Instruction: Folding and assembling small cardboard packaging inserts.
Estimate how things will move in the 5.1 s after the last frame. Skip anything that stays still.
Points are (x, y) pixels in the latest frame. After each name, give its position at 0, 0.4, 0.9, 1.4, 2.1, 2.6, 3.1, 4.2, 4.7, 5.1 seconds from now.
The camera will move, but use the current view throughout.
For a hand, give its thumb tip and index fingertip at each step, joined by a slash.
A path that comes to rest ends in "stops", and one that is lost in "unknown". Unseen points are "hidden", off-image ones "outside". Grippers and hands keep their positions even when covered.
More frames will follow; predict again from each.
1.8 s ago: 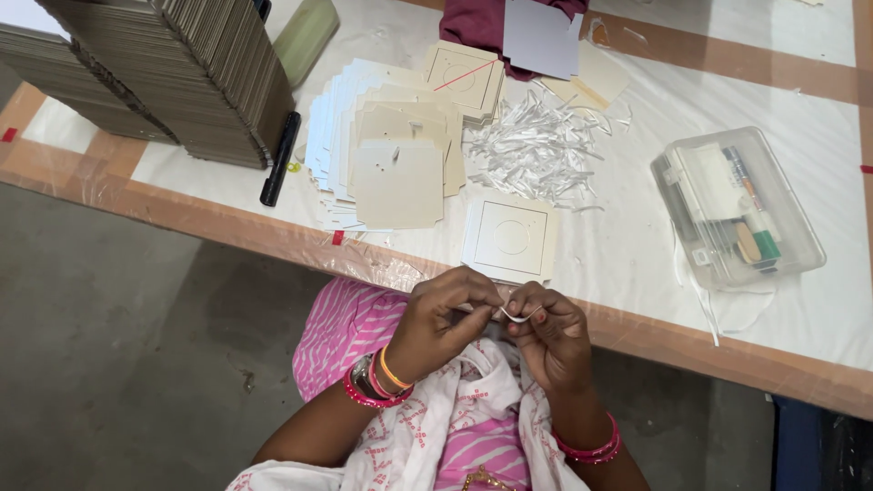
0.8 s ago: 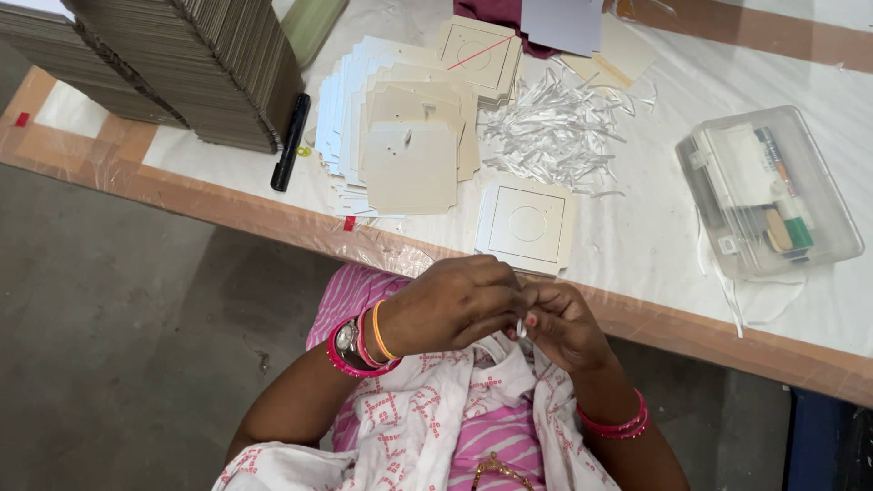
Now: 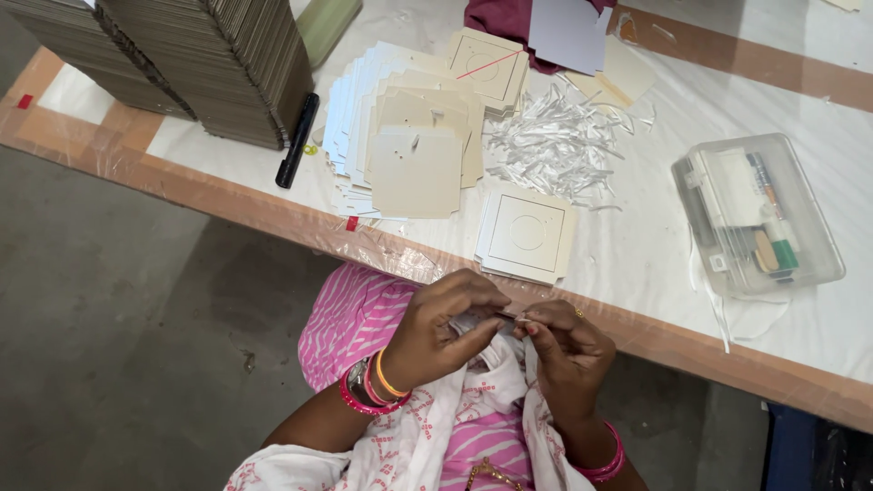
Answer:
cream printed card insert: (528, 233) (528, 233) (528, 233) (522, 227) (525, 255) (517, 274) (514, 278) (520, 303) (526, 319) (514, 330)
short white ribbon: (518, 319) (525, 320) (537, 282) (534, 283) (547, 288) (530, 285) (526, 280) (535, 299) (537, 310) (519, 318)
left hand: (499, 329)/(504, 305) (511, 313)/(508, 307) (486, 265)/(504, 160) (487, 266)/(500, 154) (495, 230)/(501, 191) (490, 280)/(509, 256) (489, 282)/(499, 243) (506, 322)/(517, 278) (501, 352)/(526, 297) (503, 312)/(511, 311)
right hand: (532, 322)/(529, 313) (525, 317)/(525, 311) (533, 285)/(534, 280) (530, 284)/(532, 280) (544, 292)/(545, 288) (534, 285)/(535, 282) (530, 275)/(535, 269) (521, 293)/(530, 288) (527, 299)/(536, 296) (519, 309)/(530, 308)

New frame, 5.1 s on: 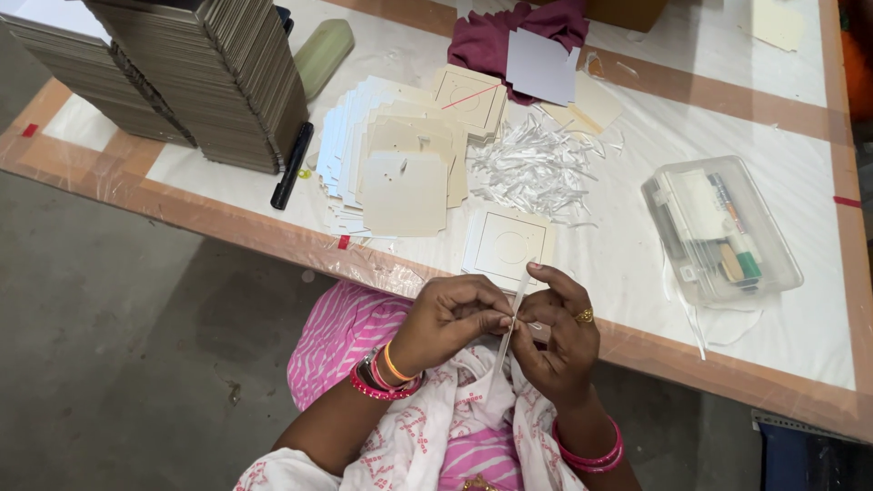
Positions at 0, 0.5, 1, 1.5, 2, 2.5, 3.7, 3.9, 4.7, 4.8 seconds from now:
cream printed card insert: (511, 322) (517, 317) (526, 313) (535, 306) (547, 318) (537, 315) (551, 313) stops
short white ribbon: (516, 322) (517, 322) (527, 312) (535, 308) hidden hidden (552, 304) (553, 300) (557, 305) (558, 306)
left hand: (501, 317)/(509, 316) (513, 327)/(505, 318) (517, 318)/(519, 312) (528, 316)/(523, 309) (552, 315)/(552, 298) (544, 308)/(536, 303) (536, 313)/(530, 312) (532, 311)/(528, 310) (539, 313)/(534, 313) (541, 312)/(535, 314)
right hand: (516, 314)/(526, 312) (518, 319)/(526, 318) (527, 313)/(532, 308) (531, 311)/(536, 303) (563, 310)/(552, 304) (554, 309)/(546, 308) (548, 319)/(546, 306) (550, 318)/(547, 303) (562, 311)/(548, 312) (564, 311)/(549, 313)

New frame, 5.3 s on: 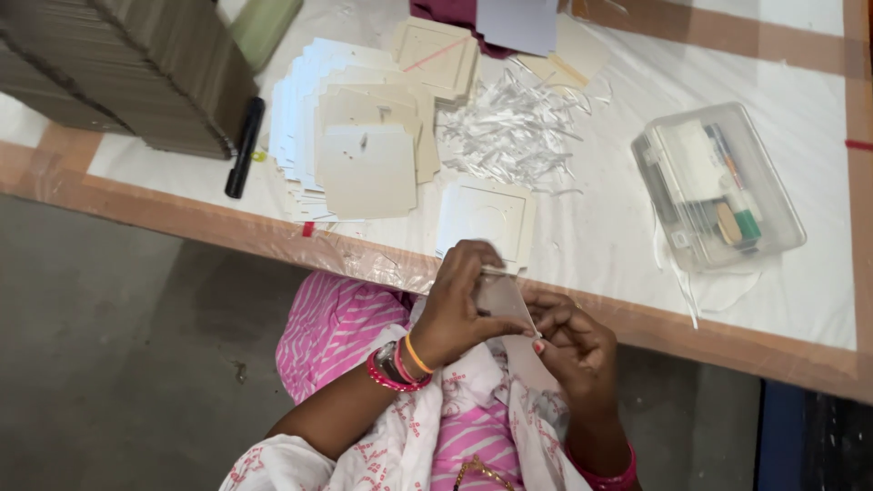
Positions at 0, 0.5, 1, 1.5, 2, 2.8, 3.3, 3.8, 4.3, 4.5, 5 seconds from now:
cream printed card insert: (513, 321) (414, 196) (367, 170) stops
short white ribbon: (537, 334) (415, 166) (374, 140) stops
short white ribbon: hidden hidden hidden (530, 165) (493, 271) (487, 299) (489, 310) stops
left hand: (528, 326)/(503, 266) (405, 191)/(378, 158) (401, 219)/(377, 191) (421, 255)/(414, 236) (477, 304)/(482, 290) (479, 321)/(480, 309) (475, 317)/(476, 308) (475, 308)/(481, 300) (472, 312)/(476, 305) (464, 311)/(474, 292) (475, 309)/(478, 305)
right hand: (540, 344)/(539, 331) (547, 282)/(556, 261) (508, 188)/(511, 171) (529, 163)/(529, 160) (508, 267)/(508, 272) (497, 290)/(497, 286) (499, 302)/(495, 299) (493, 309)/(490, 300) (491, 314)/(491, 305) stops

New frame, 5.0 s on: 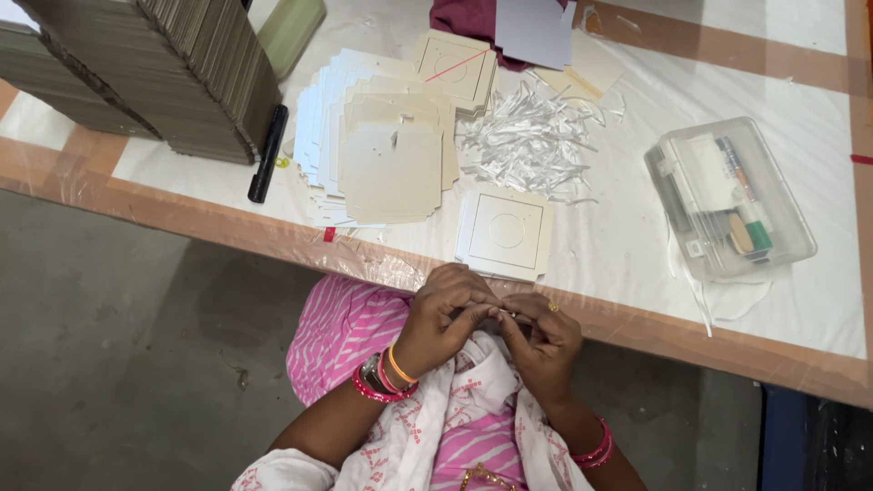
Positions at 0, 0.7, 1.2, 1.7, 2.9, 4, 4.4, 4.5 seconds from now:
cream printed card insert: (506, 230) (506, 230) (502, 237) (512, 259) (511, 284) (530, 277) stops
short white ribbon: (502, 312) (540, 293) (523, 250) (522, 273) (529, 274) (544, 269) (551, 272) (551, 275)
left hand: (490, 309)/(493, 305) (473, 261)/(492, 166) (478, 246)/(493, 175) (505, 286)/(509, 247) (510, 280)/(517, 270) (529, 275)/(526, 273) stops
right hand: (501, 316)/(506, 305) (541, 289)/(539, 289) (523, 253)/(522, 252) (521, 271)/(524, 268) (528, 281)/(529, 279) (542, 280)/(541, 279) (551, 285)/(544, 278) (536, 295)/(543, 280)

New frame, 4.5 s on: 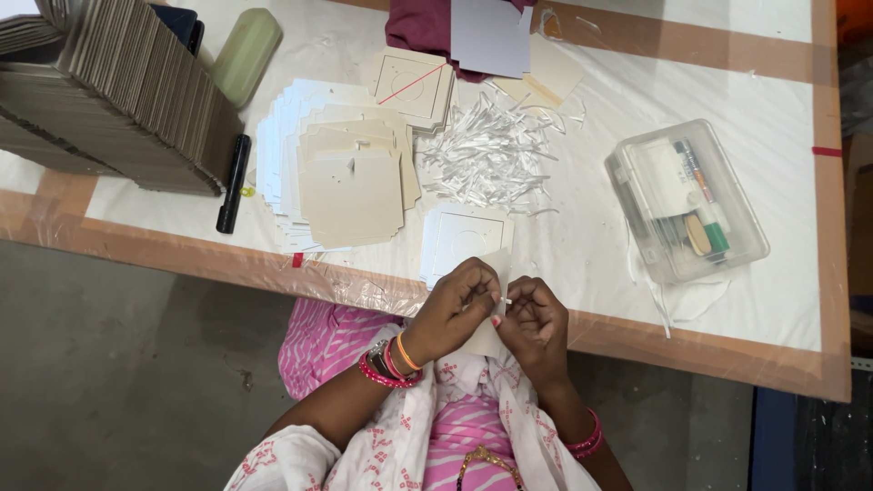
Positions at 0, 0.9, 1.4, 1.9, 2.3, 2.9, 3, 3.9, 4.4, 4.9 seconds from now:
cream printed card insert: (491, 304) (408, 350) (389, 240) (355, 190) stops
short white ribbon: (506, 300) (434, 358) (395, 214) (363, 153) stops
short white ribbon: hidden hidden hidden hidden (488, 178) (489, 211) (484, 234) (457, 256) (458, 270) (459, 289)
left hand: (491, 299)/(492, 297) (410, 355)/(376, 298) (366, 232)/(352, 203) (345, 188)/(309, 165) (325, 230)/(305, 208) (441, 261)/(424, 234) (460, 265)/(445, 241) (450, 280)/(450, 272) (450, 276)/(450, 270) (451, 294)/(453, 285)
right hand: (501, 313)/(508, 298) (445, 364)/(442, 353) (438, 257)/(456, 230) (484, 187)/(481, 176) (474, 185)/(476, 175) (500, 188)/(496, 186) (499, 209)/(494, 206) (470, 249)/(470, 230) (466, 270)/(480, 247) (469, 291)/(469, 275)

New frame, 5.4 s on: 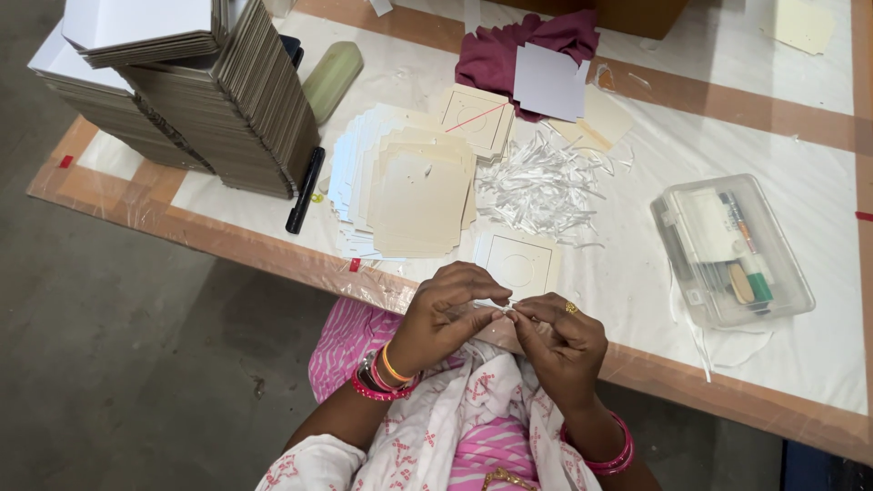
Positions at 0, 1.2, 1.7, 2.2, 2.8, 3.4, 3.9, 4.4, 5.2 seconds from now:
cream printed card insert: (518, 269) (518, 269) (518, 269) (522, 276) (528, 291) (526, 313) (517, 315) (517, 314) (534, 318)
short white ribbon: (501, 308) (514, 317) (540, 318) (537, 288) (543, 300) (543, 301) (530, 303) (531, 301) hidden
left hand: (494, 314)/(504, 295) (503, 317)/(511, 311) (489, 302)/(506, 215) (499, 274)/(511, 221) (516, 305)/(525, 279) (517, 315)/(538, 290) (519, 302)/(522, 302) (518, 301)/(515, 301) (536, 303)/(537, 295)
right hand: (518, 314)/(521, 305) (522, 320)/(526, 314) (543, 320)/(541, 319) (535, 288)/(535, 289) (537, 292)/(540, 291) (540, 298)/(544, 294) (532, 306)/(535, 301) (532, 304)/(533, 301) (561, 296)/(558, 292)

